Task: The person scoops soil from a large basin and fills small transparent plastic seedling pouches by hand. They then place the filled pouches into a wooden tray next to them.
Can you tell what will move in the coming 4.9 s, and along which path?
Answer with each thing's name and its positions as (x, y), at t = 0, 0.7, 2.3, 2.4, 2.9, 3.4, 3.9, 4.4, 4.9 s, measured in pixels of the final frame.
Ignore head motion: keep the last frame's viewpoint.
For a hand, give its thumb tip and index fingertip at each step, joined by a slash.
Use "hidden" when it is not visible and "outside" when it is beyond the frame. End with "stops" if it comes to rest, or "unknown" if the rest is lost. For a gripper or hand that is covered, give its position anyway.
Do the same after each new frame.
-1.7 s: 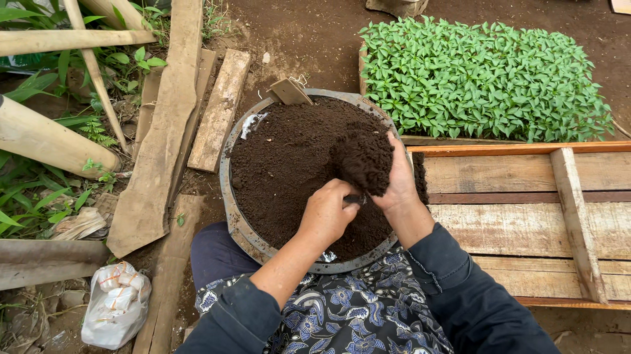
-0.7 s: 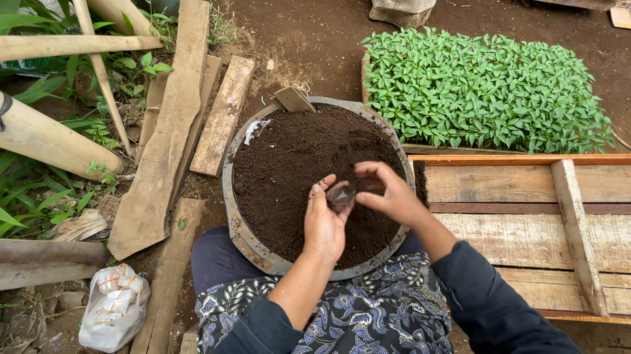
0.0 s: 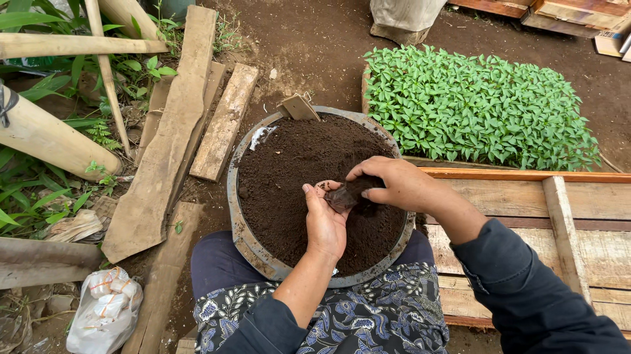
small clear plastic seedling pouch: (342, 198) (371, 192) hidden hidden hidden hidden hidden hidden hidden
small clear plastic seedling pouch: hidden hidden (301, 252) (309, 245) (335, 228) (329, 230) (336, 219) (333, 221) (354, 224)
left hand: (301, 187)/(333, 187) (330, 178)/(364, 167) (296, 250)/(288, 244) (303, 242)/(300, 240) (335, 219)/(332, 219) (331, 225)/(322, 203) (352, 230)/(334, 211) (324, 209)/(324, 205) (353, 227)/(355, 216)
right hand: (358, 193)/(348, 180) (365, 201)/(364, 174) (428, 171)/(436, 166) (426, 165)/(430, 155) (338, 224)/(335, 212) (341, 214)/(340, 219) (345, 212)/(347, 215) (370, 175)/(372, 162) (383, 156)/(353, 163)

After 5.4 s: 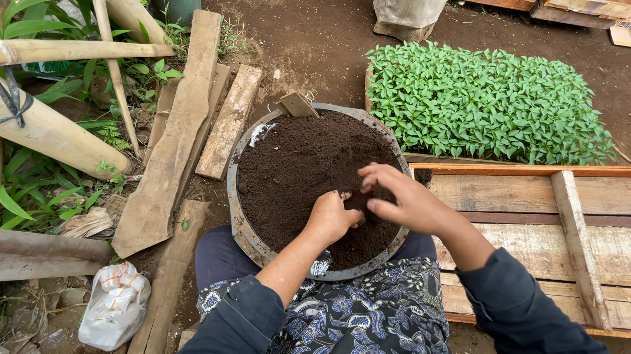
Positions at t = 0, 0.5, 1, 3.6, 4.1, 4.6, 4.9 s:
small clear plastic seedling pouch: (352, 204) (338, 200) (323, 195) hidden hidden hidden hidden
small clear plastic seedling pouch: hidden hidden hidden hidden (346, 221) (335, 223) (332, 215)
left hand: (362, 211)/(355, 206) (317, 194)/(330, 185) (290, 185)/(319, 180) unknown
right hand: (367, 200)/(361, 190) (347, 200)/(348, 186) (345, 190)/(342, 170) (421, 177)/(436, 171) (351, 213)/(341, 199) (346, 210)/(346, 214) (347, 211)/(345, 206)

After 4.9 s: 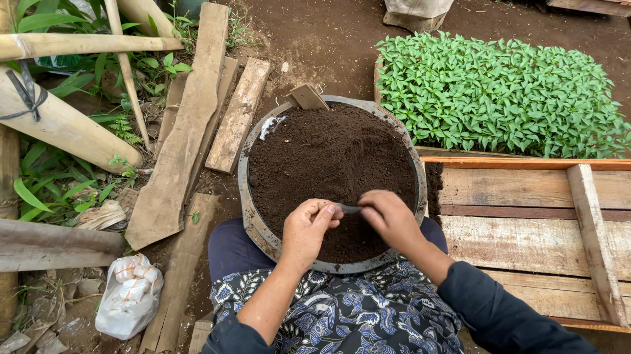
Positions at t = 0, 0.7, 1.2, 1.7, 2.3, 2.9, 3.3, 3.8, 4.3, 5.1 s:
small clear plastic seedling pouch: (348, 212) (364, 211) (367, 203) (357, 200) (337, 189) (364, 180) (440, 162) (444, 199) (430, 196) hidden
left hand: (332, 207)/(338, 211) (363, 218)/(365, 207) (374, 214)/(370, 203) (333, 190)/(346, 181) (298, 179)/(329, 178) (323, 173)/(357, 162) (376, 160)/(385, 159) (356, 208)/(358, 211) (334, 216)/(335, 217) (277, 183)/(282, 181)
right hand: (363, 209)/(360, 203) (403, 146)/(378, 145) (379, 186)/(372, 184) (356, 207)/(360, 191) (357, 187)/(354, 171) (375, 183)/(372, 163) (435, 165)/(440, 151) (443, 200)/(449, 195) (434, 197)/(439, 194) (348, 204)/(349, 167)

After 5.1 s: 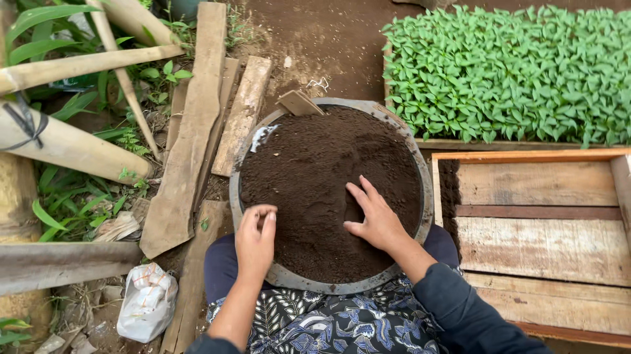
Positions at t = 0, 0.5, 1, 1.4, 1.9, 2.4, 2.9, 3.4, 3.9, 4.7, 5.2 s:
small clear plastic seedling pouch: hidden hidden hidden hidden hidden hidden hidden (353, 230) (357, 229) (346, 230) (362, 217)
stack of empty plastic pouches: hidden (253, 134) (254, 169) (280, 283) (280, 273) (325, 277) (319, 268) (312, 294) stops
left hand: (267, 213)/(273, 208) (270, 146)/(263, 144) (267, 170)/(267, 169) (300, 259)/(306, 255) (291, 253)/(299, 251) (337, 248)/(332, 248) (341, 251)/(330, 227) (345, 237)/(341, 227) (350, 257)/(333, 221) (339, 227)/(346, 220) (372, 227)/(360, 225)
right hand: (347, 227)/(348, 186) (361, 223)/(351, 201) (362, 216)/(358, 199) (351, 227)/(344, 225) (329, 260)/(319, 249) (340, 246)/(343, 240) (350, 229)/(349, 229) (362, 220)/(359, 224) (362, 223)/(364, 227) (381, 176)/(366, 176) (370, 174)/(355, 183)

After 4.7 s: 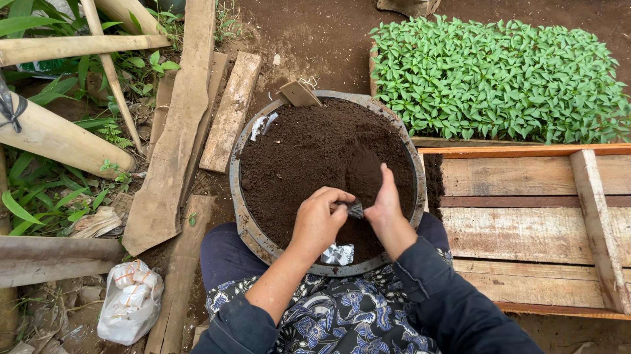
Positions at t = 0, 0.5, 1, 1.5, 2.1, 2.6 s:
small clear plastic seedling pouch: (352, 209) (366, 199) (362, 196) (333, 193) (353, 187) (408, 169)
left hand: (345, 208)/(352, 200) (375, 207)/(363, 207) (344, 192)/(353, 178) (299, 185)/(321, 178) (313, 178)/(346, 165) (385, 167)/(392, 156)
right hand: (380, 162)/(365, 162) (380, 152)/(364, 162) (356, 199)/(360, 191) (348, 190)/(347, 168) (359, 176)/(358, 172) (403, 172)/(403, 153)

